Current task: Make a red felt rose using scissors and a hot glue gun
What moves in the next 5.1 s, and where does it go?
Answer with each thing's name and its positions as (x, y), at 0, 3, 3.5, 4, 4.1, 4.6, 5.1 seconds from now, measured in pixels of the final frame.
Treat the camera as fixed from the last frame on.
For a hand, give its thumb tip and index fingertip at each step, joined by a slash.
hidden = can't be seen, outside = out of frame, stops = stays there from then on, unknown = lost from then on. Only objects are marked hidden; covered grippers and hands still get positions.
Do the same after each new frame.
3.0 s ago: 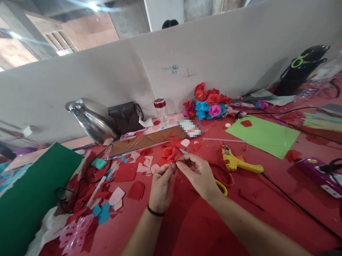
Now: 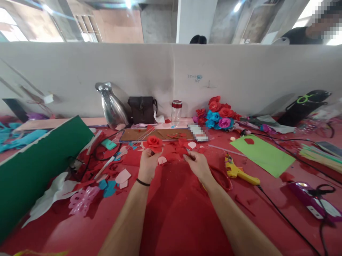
red felt rose: (154, 144) hidden (153, 149) (148, 149) (147, 149) (126, 147) (140, 148)
right hand: (184, 155)/(185, 161) (183, 153)/(181, 155) (189, 148)/(188, 150) (178, 154)/(175, 155) (175, 158)/(172, 155) (175, 154)/(167, 151) (171, 153)/(170, 158)

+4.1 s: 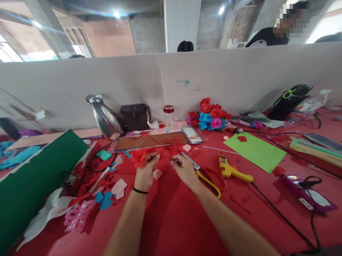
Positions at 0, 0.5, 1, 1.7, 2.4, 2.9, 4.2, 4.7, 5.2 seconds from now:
red felt rose: (140, 157) (118, 158) (133, 157) (142, 157) (143, 156) (149, 157) (149, 159) (147, 158) (141, 163)
left hand: (162, 155)/(158, 156) (142, 152)/(136, 155) (156, 155)/(151, 156) (165, 158)/(159, 161) (165, 160)/(161, 161) (168, 160)/(165, 158) (170, 161)/(168, 159) (168, 159)/(165, 160) (157, 175)/(156, 172)
right hand: (169, 163)/(166, 160) (170, 159)/(162, 157) (165, 158)/(164, 164) (169, 156)/(168, 161) (181, 150)/(177, 155) (170, 160)/(169, 159) (174, 159)/(173, 160) (226, 170)/(218, 161) (238, 173)/(234, 169)

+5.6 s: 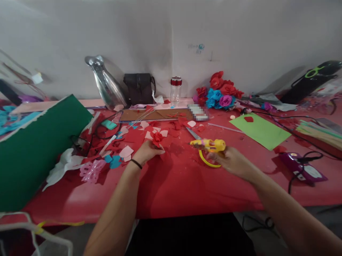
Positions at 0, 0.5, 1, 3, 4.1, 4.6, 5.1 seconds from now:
red felt rose: (157, 139) (163, 141) (164, 142) (170, 125) (164, 121) (172, 131) (170, 124)
yellow hot glue gun: (212, 146) (182, 155) (182, 155) (234, 145) stops
left hand: (164, 152)/(163, 151) (165, 153)/(162, 152) (164, 157)/(163, 152) (179, 135)/(177, 131) (172, 127)/(169, 128) (175, 132)/(174, 129) (178, 128)/(178, 128)
right hand: (207, 154)/(205, 155) (179, 162)/(182, 166) (179, 162)/(184, 167) (204, 134)/(198, 126) (196, 120)/(195, 121) stops

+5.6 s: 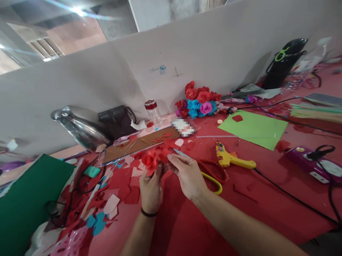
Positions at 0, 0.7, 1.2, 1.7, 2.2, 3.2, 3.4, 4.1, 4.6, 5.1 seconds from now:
red felt rose: (151, 161) (154, 163) (155, 166) (154, 165) (154, 163) (157, 173) (152, 166) (158, 155) (155, 157) (157, 165)
right hand: (168, 156)/(168, 157) (166, 158)/(162, 157) (165, 159)/(161, 157) (167, 164)/(162, 159) (161, 164)/(159, 161) (157, 176)/(154, 173) (156, 173)/(154, 169) (162, 165)/(164, 164) (161, 167)/(164, 165) (170, 156)/(169, 160)

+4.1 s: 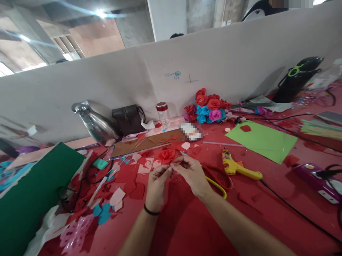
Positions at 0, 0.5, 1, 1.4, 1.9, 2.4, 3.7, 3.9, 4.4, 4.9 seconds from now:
red felt rose: (167, 155) (165, 157) (167, 164) (167, 168) (162, 155) (165, 154) (170, 155) (173, 154) stops
right hand: (171, 164)/(172, 164) (171, 166)/(173, 165) (180, 157)/(178, 161) (178, 159)/(177, 164) (175, 161)/(174, 164) (172, 165)/(172, 165) (174, 165)/(181, 160) (175, 164)/(180, 161) (178, 163)/(176, 160) (178, 163)/(175, 161)

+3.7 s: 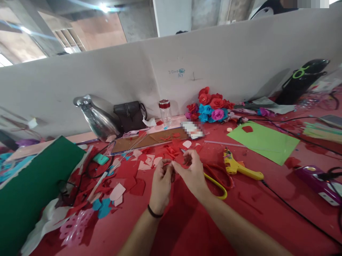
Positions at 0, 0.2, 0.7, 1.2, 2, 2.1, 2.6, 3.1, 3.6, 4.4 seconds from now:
red felt rose: (172, 152) (175, 151) (176, 150) (175, 151) (167, 162) (167, 163) (168, 151) (170, 150) (174, 151) (161, 151)
left hand: (175, 163)/(171, 163) (176, 165)/(174, 165) (175, 168)/(176, 165) (174, 166)/(176, 164) (172, 165)/(168, 161) (172, 165)/(168, 162) (169, 162)/(167, 163) (172, 163)/(169, 162) (176, 165)/(175, 166) (163, 160)/(159, 161)
right hand: (175, 162)/(183, 158) (177, 162)/(181, 159) (180, 161)/(178, 157) (180, 160)/(177, 159) (180, 158)/(175, 157) (183, 156)/(177, 158) (183, 153)/(179, 157) (176, 161)/(175, 160) (179, 160)/(176, 160) (202, 153)/(199, 159)

